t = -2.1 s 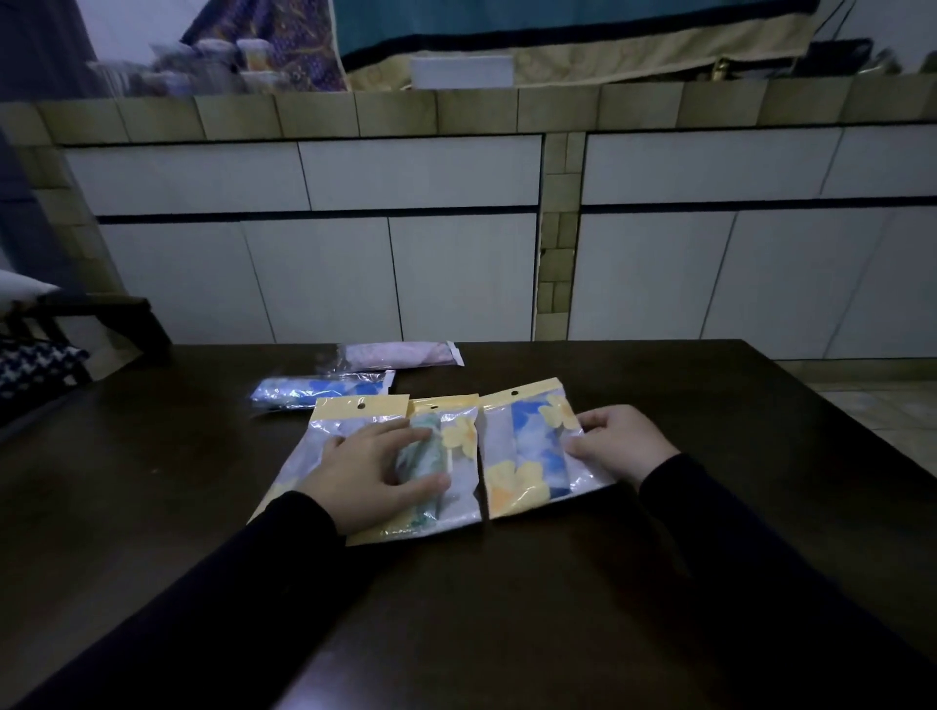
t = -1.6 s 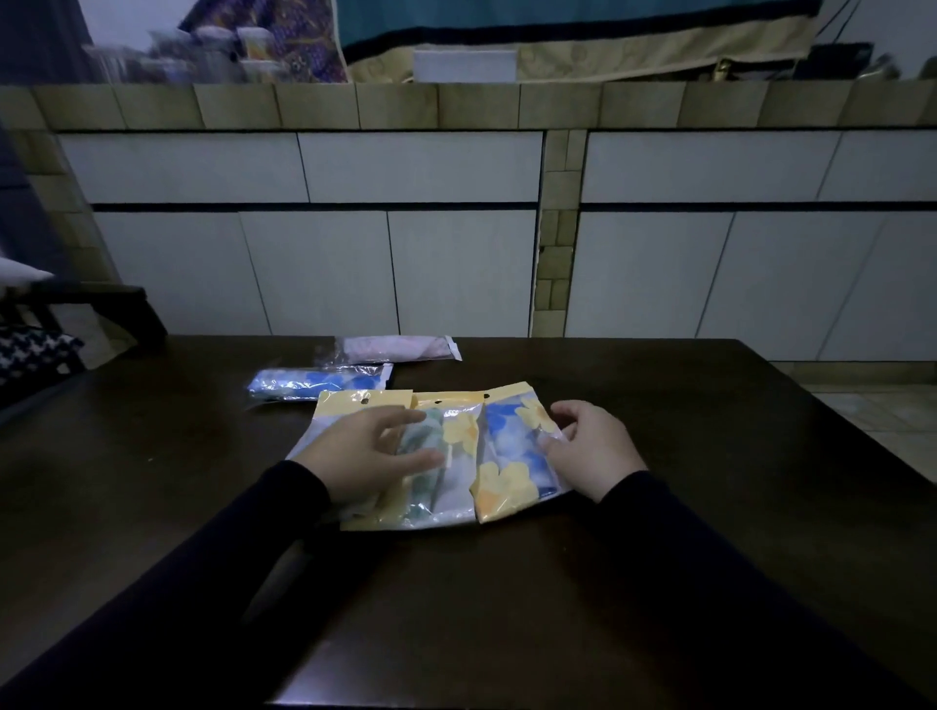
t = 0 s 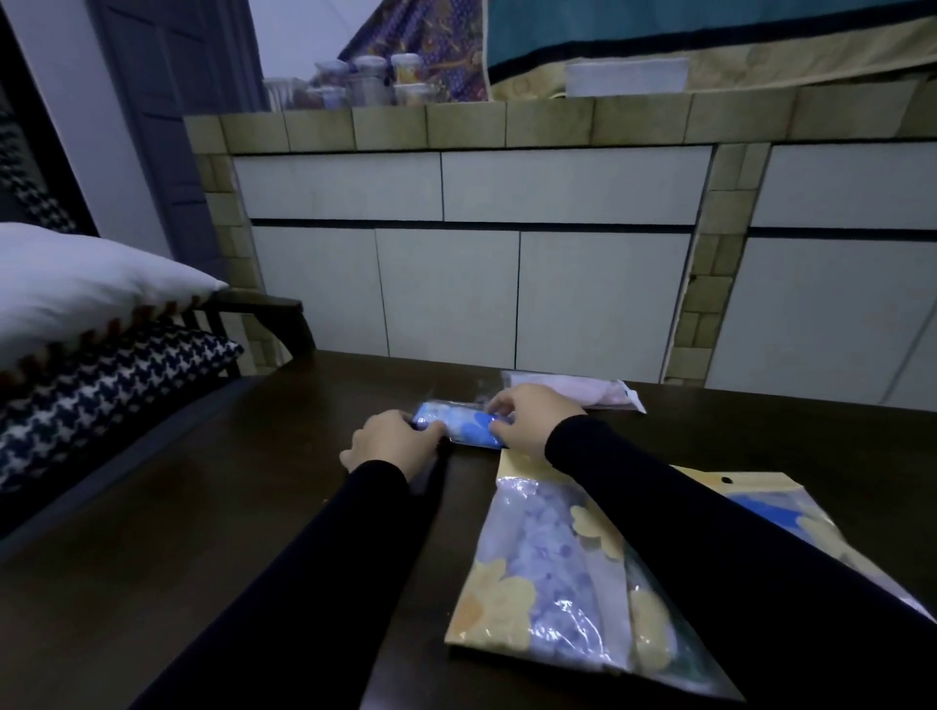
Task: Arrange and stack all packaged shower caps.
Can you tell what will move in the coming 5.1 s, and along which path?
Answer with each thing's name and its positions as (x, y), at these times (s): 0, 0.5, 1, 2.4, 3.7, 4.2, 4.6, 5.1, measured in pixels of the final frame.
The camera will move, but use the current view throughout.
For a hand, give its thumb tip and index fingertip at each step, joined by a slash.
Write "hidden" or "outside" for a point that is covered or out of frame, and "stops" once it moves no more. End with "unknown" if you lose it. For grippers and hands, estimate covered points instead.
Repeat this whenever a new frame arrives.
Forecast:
blue floral shower cap in clear sleeve: (463, 425) (458, 347) (529, 421) (564, 477) (565, 472) (555, 444) (448, 437) (512, 504)
left hand: (437, 421)/(418, 427) (417, 324)/(406, 302) (484, 343)/(470, 337) (528, 373)/(534, 372) (533, 374)/(538, 360) (517, 394)/(524, 356) (402, 447)/(383, 432) (509, 586)/(531, 515)
right hand: (492, 422)/(486, 410) (469, 328)/(488, 294) (530, 366)/(520, 368) (570, 357)/(569, 349) (571, 344)/(560, 341) (538, 338)/(533, 328) (505, 458)/(530, 402) (555, 537)/(576, 488)

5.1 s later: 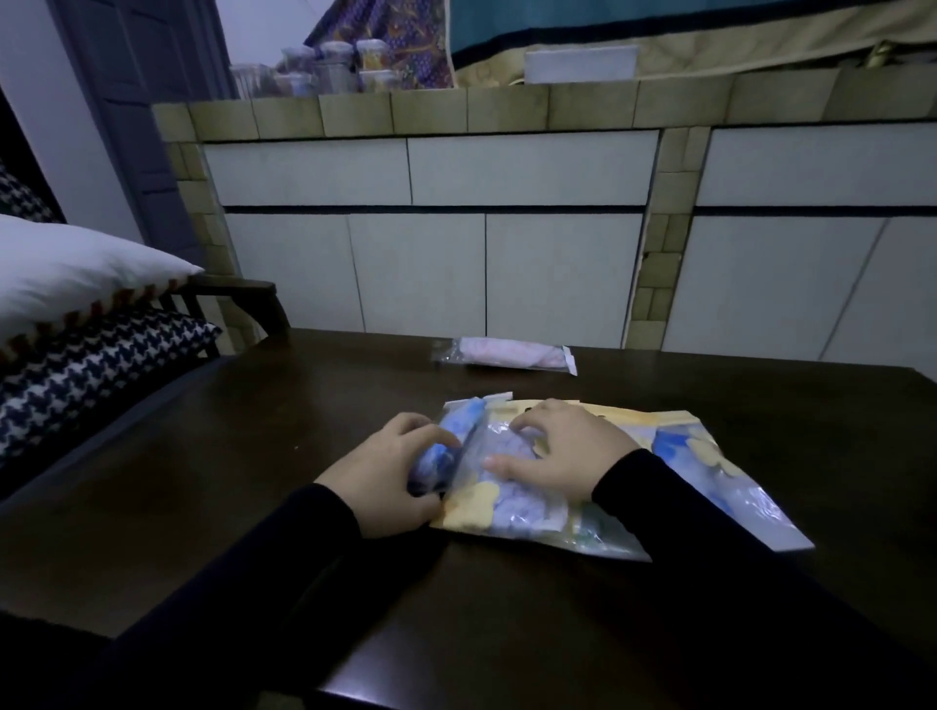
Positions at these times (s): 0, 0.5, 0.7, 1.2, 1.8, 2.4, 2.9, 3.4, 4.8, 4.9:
blue floral shower cap in clear sleeve: (451, 439) (494, 445) (478, 453) stops
pink shower cap in clear sleeve: (508, 353) (508, 353) (508, 353) (483, 340) (462, 301) (430, 337) (423, 356) (423, 364) (429, 328) (407, 306)
left hand: (444, 498)/(464, 445) (507, 464)/(502, 429) (462, 381)/(455, 384) (460, 339)/(446, 365) (439, 288)/(427, 268) (450, 292)/(449, 286) (431, 290)/(431, 286) (420, 305)/(416, 294) (414, 311)/(411, 288) (388, 301)/(378, 272)
right hand: (481, 459)/(507, 427) (530, 460)/(541, 419) (522, 398)/(532, 370) (494, 330)/(496, 334) (460, 280)/(467, 266) (458, 275)/(457, 280) (447, 290)/(444, 279) (456, 301)/(448, 292) (470, 272)/(462, 315) (479, 308)/(483, 346)

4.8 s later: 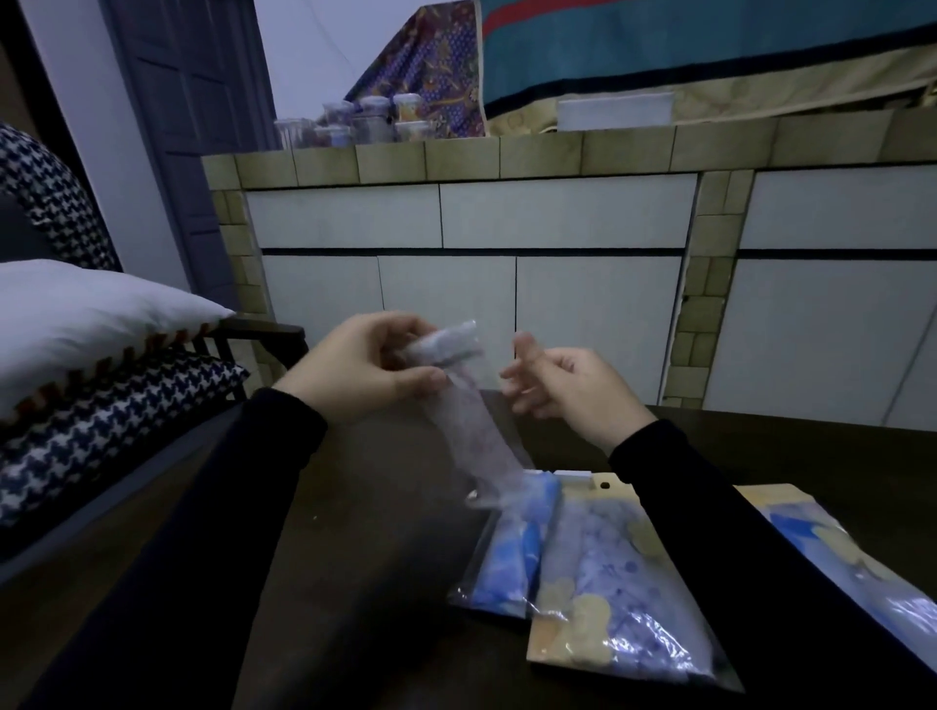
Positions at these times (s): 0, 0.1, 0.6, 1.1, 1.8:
blue floral shower cap in clear sleeve: (512, 547) (512, 547) (512, 547) (537, 549) (548, 520)
pink shower cap in clear sleeve: (471, 420) (447, 389) (470, 490) (504, 515) (521, 486)
yellow packet with purple shower cap: (615, 580) (615, 580) (615, 580) (615, 580) (625, 550)
left hand: (448, 379)/(445, 353) (420, 368)/(410, 334) (449, 538)/(451, 509) (556, 639)/(523, 527) (608, 601)/(535, 489)
right hand: (511, 336)/(501, 381) (519, 373)/(522, 414) (510, 547)/(534, 518) (576, 575)/(611, 509) (795, 570)/(741, 499)

